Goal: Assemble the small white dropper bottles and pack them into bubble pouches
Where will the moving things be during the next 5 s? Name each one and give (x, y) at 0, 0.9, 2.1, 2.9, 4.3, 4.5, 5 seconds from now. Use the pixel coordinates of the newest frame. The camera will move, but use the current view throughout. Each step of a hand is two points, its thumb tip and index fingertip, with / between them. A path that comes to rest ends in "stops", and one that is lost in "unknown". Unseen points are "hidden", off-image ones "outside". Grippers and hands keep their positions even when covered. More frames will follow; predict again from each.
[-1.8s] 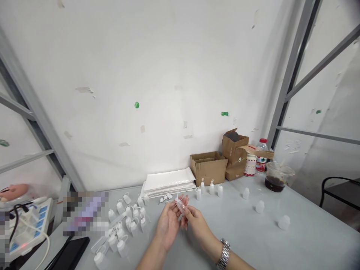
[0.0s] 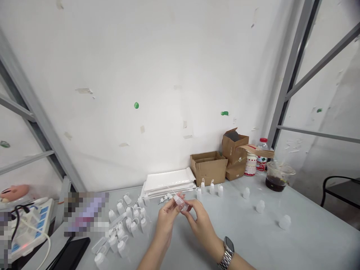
small translucent dropper bottle: (183, 205) (187, 212) (185, 211) (186, 212) (185, 211) (185, 210) (183, 206)
white cap with broken strap: (177, 199) (185, 203) (184, 203) (184, 204) (184, 203) (184, 203) (179, 199)
left hand: (180, 202)/(179, 191) (191, 210)/(189, 202) (190, 209)/(189, 203) (191, 210)/(191, 206) (189, 209)/(186, 200) (188, 208)/(186, 199) (181, 203)/(183, 193)
right hand: (184, 210)/(181, 204) (191, 200)/(189, 204) (192, 201)/(189, 204) (191, 202)/(190, 206) (191, 201)/(189, 205) (191, 201)/(189, 204) (188, 204)/(179, 211)

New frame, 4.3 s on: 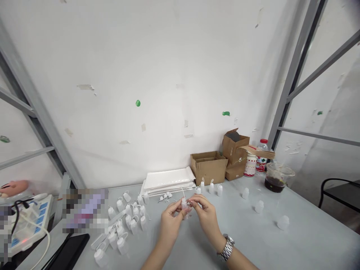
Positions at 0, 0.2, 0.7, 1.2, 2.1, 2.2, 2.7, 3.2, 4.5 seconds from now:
small translucent dropper bottle: (185, 209) (185, 209) (183, 204) (191, 193) (187, 196) (187, 197) (189, 198) (186, 202) (183, 205)
white cap with broken strap: (184, 202) (184, 201) (179, 197) (168, 194) hidden hidden hidden hidden hidden
left hand: (189, 207)/(186, 199) (188, 207)/(185, 198) (182, 201)/(183, 192) (166, 193)/(169, 189) (161, 200)/(161, 197) (162, 200)/(162, 197) (181, 201)/(181, 198) (179, 199)/(178, 194) (177, 199)/(176, 193)
right hand: (191, 200)/(189, 204) (191, 200)/(189, 203) (188, 203)/(179, 210) (192, 196)/(191, 197) (188, 198)/(186, 201) (188, 199)/(185, 200) (191, 201)/(190, 199) (188, 205)/(185, 202) (187, 199)/(181, 219)

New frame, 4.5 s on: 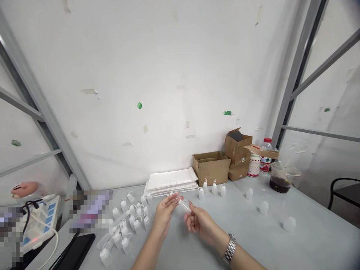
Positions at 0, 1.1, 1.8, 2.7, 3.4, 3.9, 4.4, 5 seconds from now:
left hand: (180, 200)/(179, 194) (182, 200)/(181, 195) (185, 206)/(186, 208) (171, 198)/(171, 190) (171, 198)/(170, 191) (171, 199)/(171, 191) (173, 198)/(172, 194) (173, 198)/(173, 194)
right hand: (189, 200)/(184, 219) (191, 198)/(187, 213) (193, 197)/(193, 208) (186, 207)/(187, 213) stops

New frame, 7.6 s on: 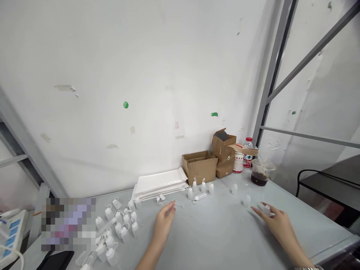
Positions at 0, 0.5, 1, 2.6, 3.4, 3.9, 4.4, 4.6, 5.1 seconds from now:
small translucent dropper bottle: hidden (210, 208) (191, 210) (191, 200) (187, 207) stops
left hand: (176, 208)/(175, 202) (163, 226)/(163, 213) unknown

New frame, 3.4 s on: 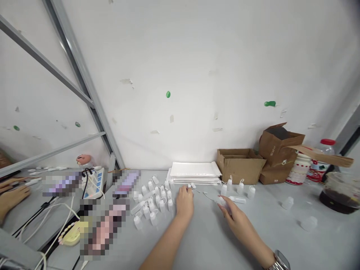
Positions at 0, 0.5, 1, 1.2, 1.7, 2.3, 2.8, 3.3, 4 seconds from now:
white cap with loop strap: hidden hidden hidden hidden (192, 187) (144, 256) hidden hidden (201, 191)
left hand: (191, 195)/(192, 191) (191, 195)/(192, 193) (196, 197)/(195, 193) (194, 195)/(195, 193) (193, 194)/(197, 194) (144, 259)/(150, 254) (109, 250)/(111, 251) (108, 247)/(111, 243) (204, 186)/(204, 188)

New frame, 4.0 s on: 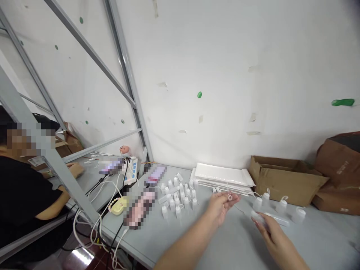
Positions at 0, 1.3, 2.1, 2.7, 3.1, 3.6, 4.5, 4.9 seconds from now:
small translucent dropper bottle: (258, 219) (240, 205) (241, 211) (240, 211) (242, 211) (243, 210) (243, 212) (243, 214)
white cap with loop strap: (230, 197) (225, 196) (235, 203) (237, 202) (237, 203) (239, 202) (239, 204) (241, 205)
left hand: (234, 192)/(234, 194) (229, 194)/(228, 195) (235, 198)/(237, 201) (238, 199)/(242, 202) (238, 202)/(241, 201) (238, 200)/(243, 202) (241, 202)/(245, 204) (245, 205)/(250, 209)
right hand: (255, 220)/(252, 213) (243, 210)/(239, 207) (239, 214)/(239, 212) (242, 211)/(235, 217) (239, 212)/(238, 213) (244, 208)/(241, 219) (241, 211)/(240, 221) (241, 216)/(241, 226)

